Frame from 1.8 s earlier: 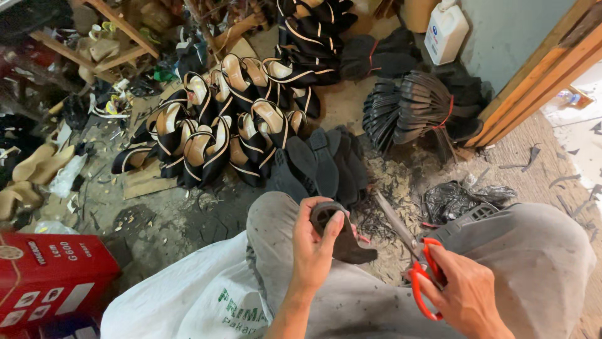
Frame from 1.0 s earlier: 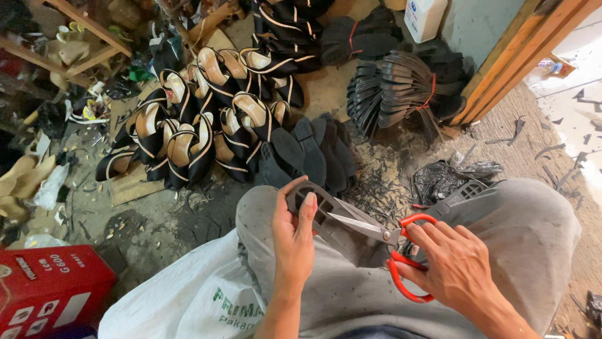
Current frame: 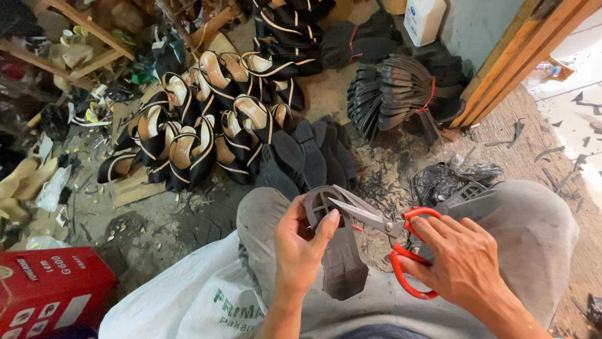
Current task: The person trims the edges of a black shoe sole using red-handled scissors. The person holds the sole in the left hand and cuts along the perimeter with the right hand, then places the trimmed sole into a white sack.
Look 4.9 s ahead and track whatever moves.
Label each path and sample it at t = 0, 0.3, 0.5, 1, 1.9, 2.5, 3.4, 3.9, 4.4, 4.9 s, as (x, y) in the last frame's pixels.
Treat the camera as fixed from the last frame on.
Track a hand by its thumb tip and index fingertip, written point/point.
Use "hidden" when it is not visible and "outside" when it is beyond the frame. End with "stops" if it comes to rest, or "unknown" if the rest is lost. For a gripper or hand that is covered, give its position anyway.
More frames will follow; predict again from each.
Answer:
red-handled scissors: (393, 228) (391, 228) (404, 230) (398, 234) (417, 216) (399, 228) (385, 233) (387, 236) (391, 239) (393, 243)
black shoe sole: (339, 243) (335, 245) (319, 255) (317, 262) (320, 263) (343, 247) (279, 204) (290, 194) (294, 192) (296, 191)
left hand: (335, 214)/(330, 200) (335, 218)/(335, 203) (330, 221)/(333, 203) (338, 238)/(347, 221) (333, 235)/(338, 216) (341, 217)/(336, 202) (332, 215)/(277, 183) (329, 218)/(286, 171) (331, 224)/(295, 167) (329, 224)/(301, 170)
right hand: (396, 257)/(415, 225) (394, 259)/(412, 227) (410, 263)/(425, 229) (408, 263)/(424, 227) (423, 252)/(443, 225) (401, 258)/(422, 235) (382, 262)/(404, 236) (388, 267)/(410, 238) (394, 271)/(414, 242) (395, 278)/(415, 253)

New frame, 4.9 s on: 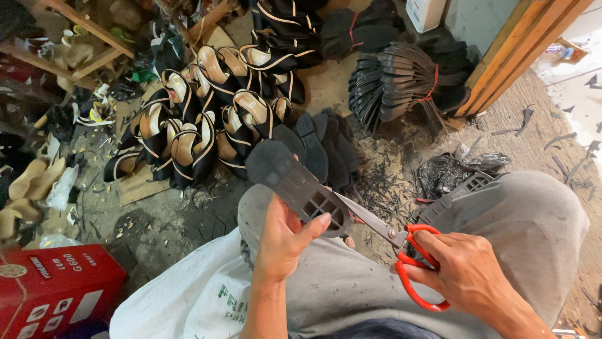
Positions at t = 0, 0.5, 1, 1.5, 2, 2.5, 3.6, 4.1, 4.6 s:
red-handled scissors: (396, 236) (388, 225) (396, 235) (383, 223) (383, 216) (382, 215) (382, 218) (390, 218) (388, 215)
black shoe sole: (296, 186) (301, 186) (288, 188) (304, 193) (315, 196) (317, 199) (327, 221) (325, 227) (334, 231)
left hand: (330, 219)/(301, 164) (344, 226)/(324, 185) (309, 204)/(299, 188) (330, 216)/(308, 190) (339, 222)/(320, 202) (337, 222)/(320, 206) (315, 212)/(316, 195) (312, 213)/(313, 191) (324, 221)/(327, 199)
right hand: (399, 271)/(418, 246) (390, 256)/(409, 224) (399, 263)/(415, 231) (386, 256)/(406, 228) (386, 250)/(405, 220) (386, 249)/(404, 218) (384, 250)/(404, 223) (390, 249)/(410, 221) (392, 246)/(411, 221)

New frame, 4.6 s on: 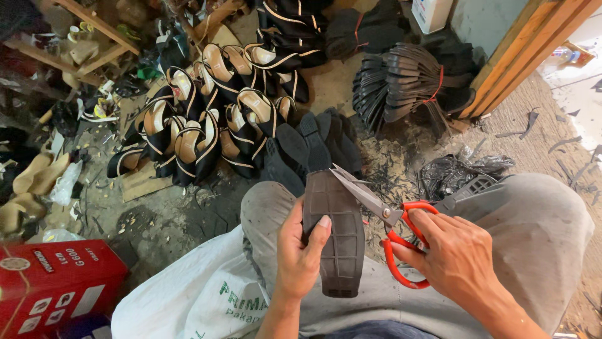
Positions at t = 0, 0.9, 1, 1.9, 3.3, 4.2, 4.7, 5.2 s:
red-handled scissors: (390, 216) (401, 219) (399, 219) (418, 204) (386, 221) (383, 224) (387, 226) (386, 220)
black shoe sole: (337, 231) (319, 252) (318, 251) (320, 230) (279, 204) (294, 198) (295, 197) (303, 202)
left hand: (326, 221)/(330, 199) (318, 234)/(333, 206) (319, 236)/(335, 207) (314, 209)/(312, 200) (305, 198)/(265, 177) (323, 211)/(285, 166) (324, 212)/(286, 166) (331, 220)/(297, 167)
right hand: (394, 247)/(414, 222) (411, 249)/(426, 213) (407, 250)/(424, 215) (420, 235)/(443, 210) (381, 251)/(404, 223) (385, 256)/(406, 226) stops

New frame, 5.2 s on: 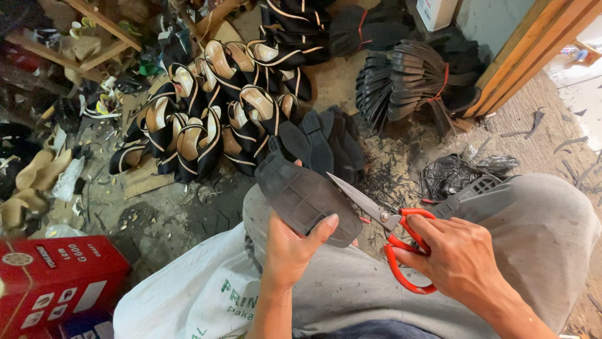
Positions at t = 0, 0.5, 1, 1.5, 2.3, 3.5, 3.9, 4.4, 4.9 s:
red-handled scissors: (388, 219) (398, 230) (411, 216) (402, 228) (490, 191) (600, 221) (442, 215) (401, 227) (398, 221)
black shoe sole: (306, 201) (282, 199) (290, 200) (292, 194) (308, 151) (313, 149) stops
black shoe sole: (467, 194) (467, 194) (467, 194) (467, 194) (467, 194) (437, 158) (318, 191) (313, 208) (341, 226)
left hand: (334, 219)/(300, 166) (309, 206)/(268, 168) (307, 210)/(276, 170) (309, 205)/(294, 185) (308, 157)/(269, 138) (452, 190)/(443, 189) (346, 203)/(334, 191) (321, 195)/(321, 186) (343, 211)/(343, 198)
right hand: (391, 253)/(413, 227) (397, 259)/(419, 228) (401, 243)/(429, 229) (399, 260)/(423, 238) (477, 217)/(490, 200) (577, 218)/(569, 212) (435, 240)/(452, 224) (400, 254)/(419, 222) (396, 251)/(419, 225)

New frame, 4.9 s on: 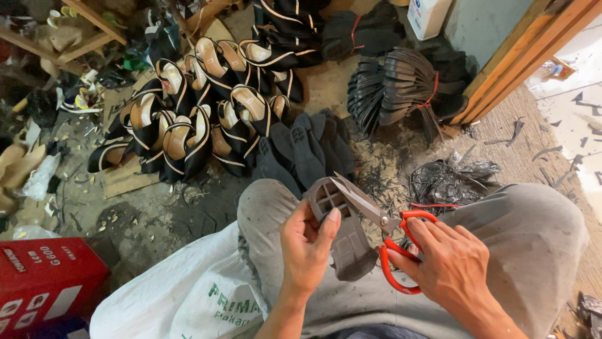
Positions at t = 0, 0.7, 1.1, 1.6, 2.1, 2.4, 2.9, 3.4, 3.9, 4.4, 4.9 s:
red-handled scissors: (388, 224) (393, 220) (411, 236) (422, 238) (410, 241) (392, 237) (390, 228) (392, 227) (398, 238) (388, 233) (384, 231)
black shoe sole: (342, 229) (335, 241) (313, 262) (315, 273) (315, 190) (285, 197) (304, 189) (309, 188) (299, 183) stops
left hand: (336, 214)/(336, 201) (330, 224)/(338, 210) (323, 241)/(330, 232) (331, 252)/(340, 248) (331, 199)/(302, 166) (331, 203)/(288, 168) (337, 217)/(298, 162) (336, 219)/(298, 164) (313, 206)/(296, 182) (319, 210)/(301, 186) (316, 207)/(300, 190)
right hand: (386, 254)/(409, 229) (398, 251)/(416, 216) (427, 265)/(438, 228) (449, 265)/(456, 229) (401, 257)/(421, 247) (390, 265)/(409, 240) (397, 260)/(416, 234) (394, 259)/(412, 230) (404, 269)/(416, 236) (396, 263)/(406, 228) (388, 260)/(404, 233)

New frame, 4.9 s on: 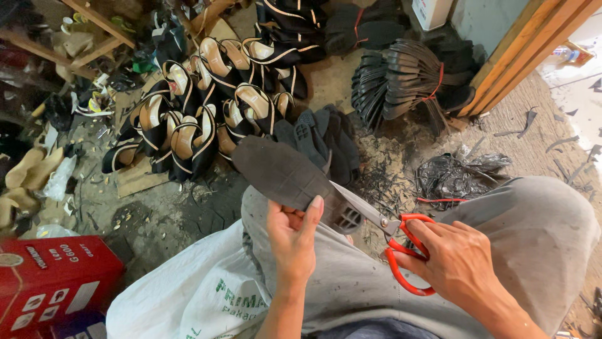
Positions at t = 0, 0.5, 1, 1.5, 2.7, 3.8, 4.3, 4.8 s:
red-handled scissors: (388, 226) (384, 216) (386, 217) (385, 219) (384, 213) (389, 211) (394, 213) (406, 216)
black shoe sole: (294, 182) (313, 193) (318, 197) (319, 199) (331, 214) (335, 225) (322, 238) (311, 241)
left hand: (318, 203)/(303, 186) (340, 212)/(318, 194) (338, 213)/(317, 198) (326, 204)/(309, 186) (327, 209)/(322, 191) (334, 215)/(326, 186) (327, 231)/(328, 191) (317, 236)/(325, 192)
right hand: (393, 255)/(410, 228) (386, 247)/(406, 218) (389, 251)/(409, 224) (387, 249)/(408, 224) (387, 244)/(408, 221) (394, 243)/(413, 217) (400, 244)/(416, 209) (414, 247)/(428, 216)

